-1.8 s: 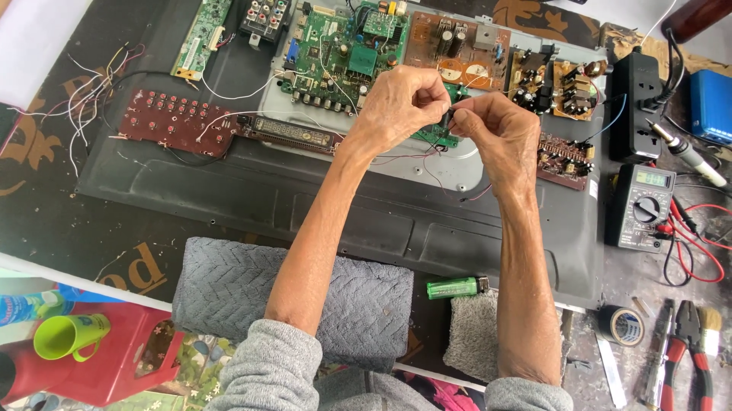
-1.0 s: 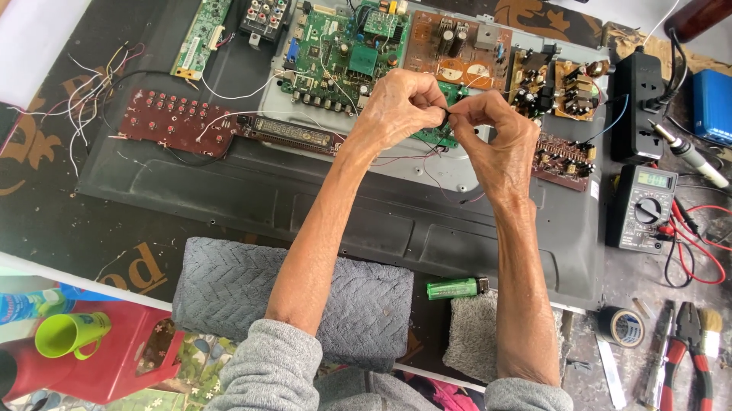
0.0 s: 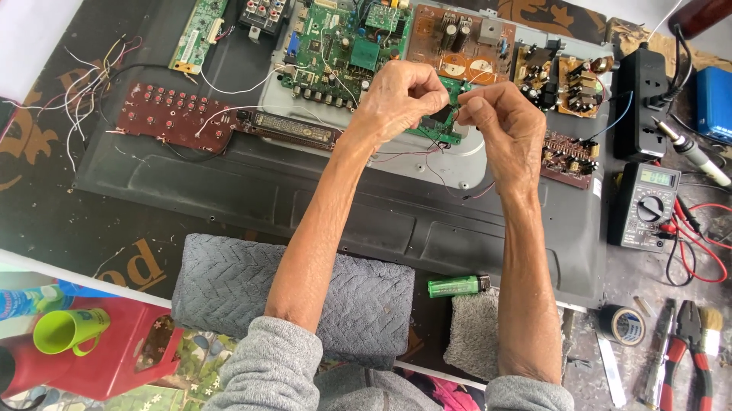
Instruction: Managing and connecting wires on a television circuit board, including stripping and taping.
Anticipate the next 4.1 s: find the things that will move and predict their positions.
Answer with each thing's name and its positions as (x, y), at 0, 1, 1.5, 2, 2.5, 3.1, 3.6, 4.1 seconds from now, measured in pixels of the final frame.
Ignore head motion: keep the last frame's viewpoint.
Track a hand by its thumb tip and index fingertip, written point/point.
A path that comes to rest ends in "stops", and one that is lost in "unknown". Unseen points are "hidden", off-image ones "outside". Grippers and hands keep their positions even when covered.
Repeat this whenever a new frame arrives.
left hand: (447, 98)/(437, 109) (434, 106)/(432, 117) (437, 108)/(432, 119) (448, 97)/(420, 112) (443, 103)/(434, 115) (447, 110)/(436, 117) (443, 103)/(441, 112) (450, 96)/(440, 109)
right hand: (474, 97)/(462, 102) (453, 115)/(449, 123) (456, 120)/(454, 125) (459, 114)/(456, 119) (467, 100)/(456, 114) (455, 115)/(456, 119) (459, 103)/(460, 114) (450, 125)/(461, 102)

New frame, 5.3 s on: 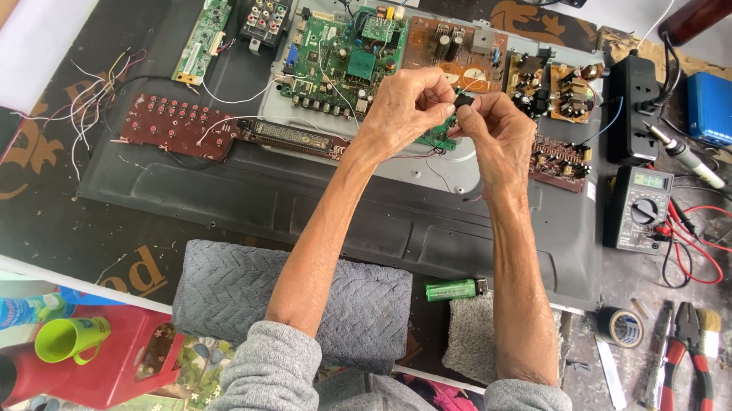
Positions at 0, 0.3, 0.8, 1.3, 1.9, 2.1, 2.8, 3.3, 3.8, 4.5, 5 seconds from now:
small piece of black electrical tape: (463, 100) (466, 98) (467, 98) (459, 94) (455, 98) (454, 107) (451, 117) (449, 122) (450, 118) (450, 115) (447, 112)
left hand: (448, 108)/(446, 113) (448, 106)/(446, 111) (452, 105)/(447, 110) (444, 100)/(444, 102) (441, 97)/(452, 91) (451, 105)/(457, 102) (448, 108)/(442, 114) (441, 111)/(438, 121) (438, 108)/(436, 117) (438, 106)/(433, 118) (449, 99)/(442, 110)
right hand: (461, 106)/(465, 117) (463, 103)/(466, 115) (465, 103)/(468, 115) (462, 100)/(479, 108) (461, 108)/(464, 108) (461, 108)/(463, 107) (460, 111)/(456, 112) (459, 119)/(455, 124) (454, 116)/(452, 109) (450, 127)/(458, 103) (459, 114)/(454, 105)

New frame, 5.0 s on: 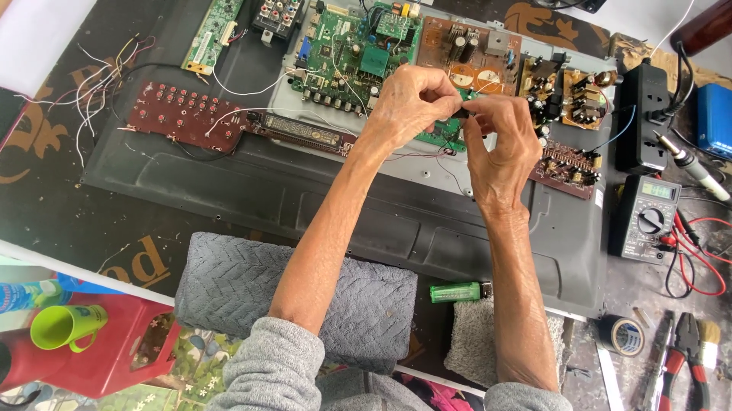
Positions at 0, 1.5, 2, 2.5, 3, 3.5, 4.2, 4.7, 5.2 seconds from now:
small piece of black electrical tape: (461, 113) (476, 108) (476, 111) (474, 111) (472, 111) (470, 111) hidden hidden hidden
left hand: (463, 100)/(456, 111) (473, 116)/(469, 111) (471, 112)/(469, 111) (469, 117)/(480, 114) (470, 109)/(474, 110) (468, 100)/(468, 101) (461, 116)/(461, 114) (459, 115)/(459, 116) (458, 114)/(444, 128)
right hand: (473, 116)/(469, 106) (482, 107)/(482, 116) (483, 111)/(506, 91) (482, 101)/(510, 89) (484, 108)/(501, 95) (474, 118)/(479, 110) (466, 120)/(465, 127) (463, 116)/(462, 118) (468, 124)/(465, 129)

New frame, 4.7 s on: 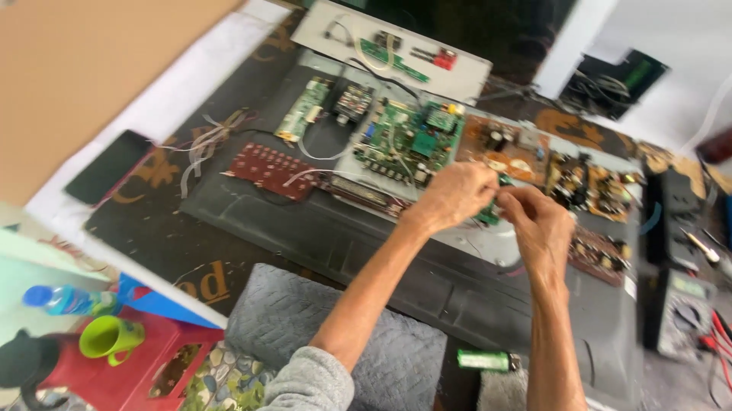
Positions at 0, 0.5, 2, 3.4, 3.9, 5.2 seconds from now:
left hand: (494, 193)/(493, 194) (492, 193)/(479, 202) (491, 188)/(500, 192) stops

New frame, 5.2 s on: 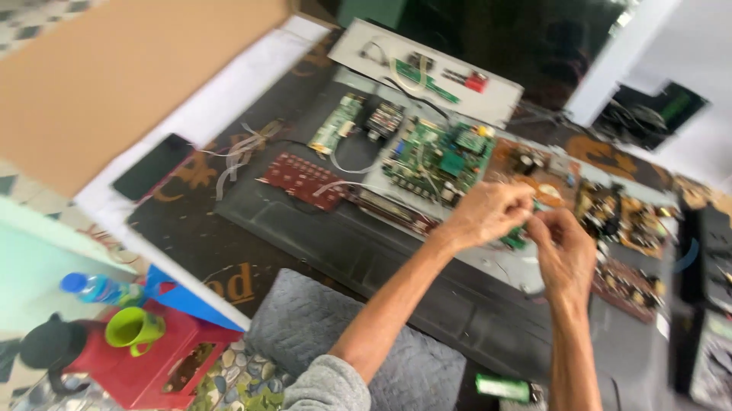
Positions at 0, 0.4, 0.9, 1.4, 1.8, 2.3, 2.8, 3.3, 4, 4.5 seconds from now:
thin white wire: hidden hidden hidden (547, 201) (526, 200) (528, 199) (517, 184) (513, 184) (499, 182) (503, 182)
thin red and black wire: (495, 252) (495, 252) (495, 252) (495, 252) (495, 252) (495, 252) (480, 248) (474, 247) (490, 251) (490, 249)
left hand: (528, 215)/(525, 214) (526, 211)/(521, 215) (525, 200)/(523, 211) (524, 208)/(525, 210) (521, 199)/(530, 195) (493, 228)/(492, 232) (511, 157)/(516, 159) (516, 162)/(519, 167) (475, 211)/(468, 221) (491, 172)/(492, 176)
right hand: (528, 215)/(531, 223) (531, 215)/(533, 223) (534, 211)/(528, 221) (556, 208)/(537, 215) (543, 215)/(537, 220) (542, 214)/(537, 219) (487, 238)/(488, 235) (480, 239)/(477, 237) (535, 221)/(532, 220) (549, 221)/(553, 220)

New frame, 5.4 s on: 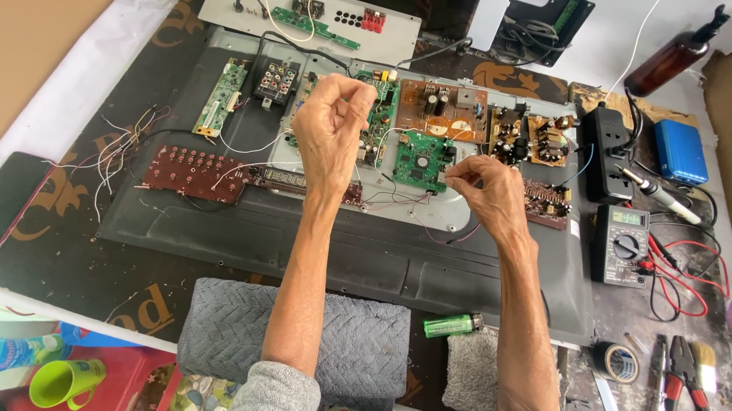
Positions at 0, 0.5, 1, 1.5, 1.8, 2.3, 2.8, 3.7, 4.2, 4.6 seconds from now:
thin white wire: (395, 130) (409, 131) (405, 129) (410, 134) (412, 133) (401, 133) (424, 159) hidden hidden hidden
left hand: (365, 95)/(372, 101) (398, 117)/(400, 125) (393, 154)/(401, 160) (406, 167)/(405, 171) (403, 160)/(400, 167) (389, 164)/(399, 166) (418, 159)/(419, 159) (424, 165)/(414, 173) (423, 159)/(405, 172) (427, 158)/(406, 171)
right hand: (447, 179)/(448, 180) (406, 189)/(407, 182) (408, 183)/(400, 180) (414, 180)/(410, 174) (412, 203)/(411, 196) (424, 185)/(427, 183) (434, 172)/(434, 172) (432, 175)/(434, 174) stops

